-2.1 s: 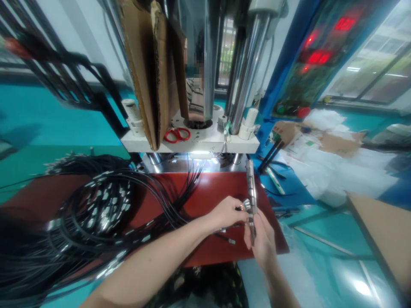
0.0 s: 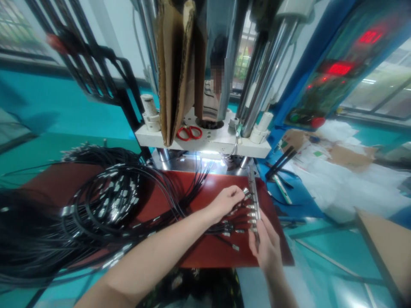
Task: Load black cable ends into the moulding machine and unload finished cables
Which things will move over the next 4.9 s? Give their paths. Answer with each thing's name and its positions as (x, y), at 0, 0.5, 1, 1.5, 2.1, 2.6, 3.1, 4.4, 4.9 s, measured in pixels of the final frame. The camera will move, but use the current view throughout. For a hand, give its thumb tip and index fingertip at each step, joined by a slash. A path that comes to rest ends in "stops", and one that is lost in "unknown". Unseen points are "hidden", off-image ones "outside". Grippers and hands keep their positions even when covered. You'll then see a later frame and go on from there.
long metal jig bar: (254, 204) (255, 205) (254, 204) (252, 205) (248, 202) (247, 203) (242, 201) (239, 198) (239, 198)
bunch of black cables: (196, 188) (196, 188) (196, 188) (196, 188) (196, 188) (196, 188) (196, 188) (186, 166) (180, 161)
bunch of black cables: (231, 217) (232, 216) (229, 215) (226, 216) (224, 214) (223, 215) (219, 213) hidden hidden
left hand: (247, 196)/(243, 201) (253, 198)/(246, 202) (249, 199)/(243, 200) (239, 185)/(236, 189) (241, 195)/(237, 196) (233, 182)/(231, 188) (233, 187)/(231, 191) (204, 169)/(204, 167) (202, 165)/(202, 163)
right hand: (257, 219)/(255, 208) (258, 220)/(256, 210) (258, 220)/(254, 209) (255, 221)/(252, 208) (253, 220)/(250, 208) (251, 224)/(249, 210) (248, 220)/(247, 207) unknown

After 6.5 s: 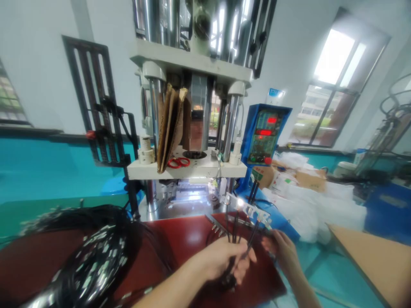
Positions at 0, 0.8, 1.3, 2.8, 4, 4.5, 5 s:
bunch of black cables: (236, 257) (249, 271) (166, 212) (95, 216) (95, 210) hidden hidden
bunch of black cables: (200, 253) (200, 253) (200, 253) (200, 253) (175, 209) (184, 197) (183, 206)
left hand: (248, 245)/(254, 260) (268, 285)/(260, 305) (166, 192)/(170, 204) (100, 211)/(105, 205) (180, 214)/(177, 216) (185, 205)/(182, 208) (189, 196)/(191, 192)
right hand: (273, 230)/(271, 230) (319, 218)/(316, 218) unknown

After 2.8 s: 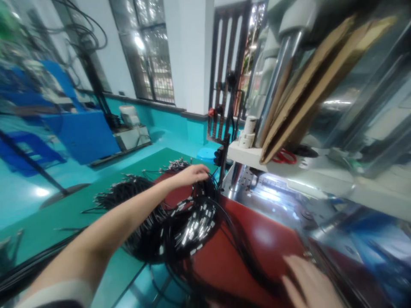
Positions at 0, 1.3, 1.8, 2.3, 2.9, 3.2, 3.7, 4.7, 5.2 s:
bunch of black cables: (266, 281) (270, 220) (272, 208) (265, 213) (268, 215) stops
left hand: (206, 178)/(208, 174) (271, 220)/(264, 217) (271, 208)/(265, 208) (276, 199)/(278, 194) (255, 191)/(272, 189) (257, 190)/(269, 188) (290, 204)/(289, 194) (273, 198)/(273, 183) (278, 199)/(275, 186)

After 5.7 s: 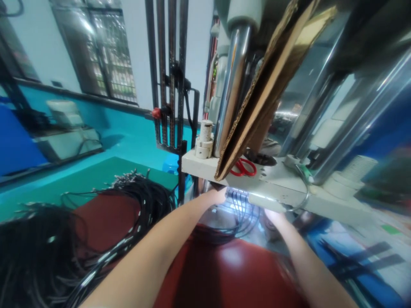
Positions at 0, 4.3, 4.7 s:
bunch of black cables: (234, 229) (217, 240) (217, 240)
left hand: (224, 198)/(227, 192) outside outside
right hand: (259, 200)/(261, 197) outside unknown

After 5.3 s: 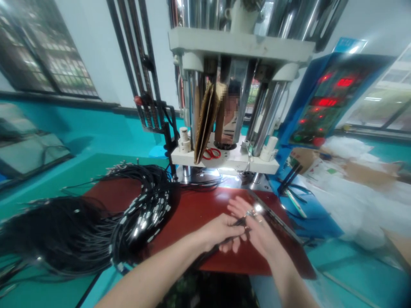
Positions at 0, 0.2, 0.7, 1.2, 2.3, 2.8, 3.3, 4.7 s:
long metal jig bar: (275, 217) (275, 217) (275, 217) (267, 218) (250, 215) (247, 215) stops
bunch of black cables: (234, 225) (235, 225) (232, 229) (225, 229) (229, 233) (231, 232) (227, 228) (227, 230)
left hand: (245, 228)/(244, 239) (250, 226)/(247, 236) (252, 219)/(251, 229) (245, 219)/(239, 223) (247, 223)/(247, 231) (249, 232)/(246, 235) (244, 217)/(239, 218) (243, 217)/(239, 223)
right hand: (250, 210)/(242, 197) (253, 198)/(243, 192) (248, 204)/(238, 198) (276, 238)/(274, 236) (256, 224)/(249, 219) stops

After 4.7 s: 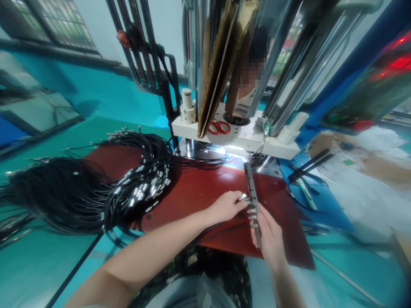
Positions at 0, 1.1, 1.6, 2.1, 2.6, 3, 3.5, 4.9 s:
long metal jig bar: (253, 204) (247, 201) (251, 204) (243, 203) stops
bunch of black cables: (228, 212) (227, 211) (227, 212) (222, 213) (218, 215) (220, 213) stops
left hand: (248, 203)/(242, 208) (246, 203)/(243, 208) (246, 195)/(242, 202) (242, 194)/(238, 200) (228, 183)/(224, 189) (236, 189)/(230, 194) (238, 191)/(234, 196) (236, 183)/(232, 190)
right hand: (259, 213)/(255, 203) (253, 214)/(250, 203) (256, 213)/(253, 203) (250, 214)/(247, 203) (251, 214)/(248, 205) (251, 215)/(248, 205) (249, 215)/(245, 204) (249, 213)/(246, 203)

